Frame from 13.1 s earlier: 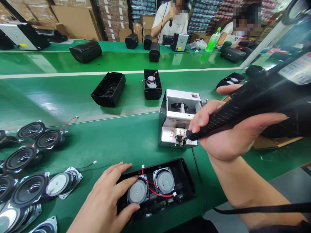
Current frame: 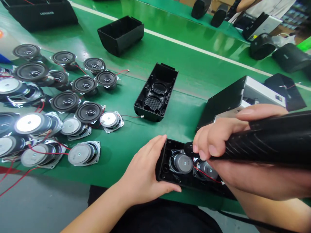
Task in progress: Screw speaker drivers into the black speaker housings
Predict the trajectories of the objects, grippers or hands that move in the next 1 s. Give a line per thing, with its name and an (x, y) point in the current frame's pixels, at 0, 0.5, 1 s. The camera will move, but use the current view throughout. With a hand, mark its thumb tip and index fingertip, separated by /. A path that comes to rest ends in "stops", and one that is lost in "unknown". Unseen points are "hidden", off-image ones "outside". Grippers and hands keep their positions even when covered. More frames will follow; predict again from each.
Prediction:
black speaker housing: (194, 170) (194, 169) (183, 163)
left hand: (182, 196)/(168, 137) (183, 193)/(169, 137) (176, 179)/(167, 135)

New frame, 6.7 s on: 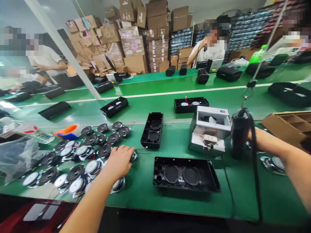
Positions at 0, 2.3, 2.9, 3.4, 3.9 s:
round silver speaker driver: (130, 155) (174, 171) (176, 170) (175, 169) (175, 168)
round silver speaker driver with red wire: hidden (228, 186) (192, 171) stops
left hand: (127, 162)/(134, 152) (174, 175)/(178, 165) (173, 180)/(179, 169) (170, 175)/(178, 169) (170, 171)/(179, 166)

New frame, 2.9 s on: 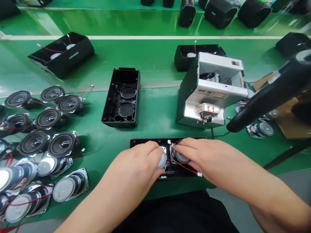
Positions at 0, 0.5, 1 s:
left hand: (157, 170)/(165, 157) (152, 164)/(163, 155) (153, 160)/(164, 152)

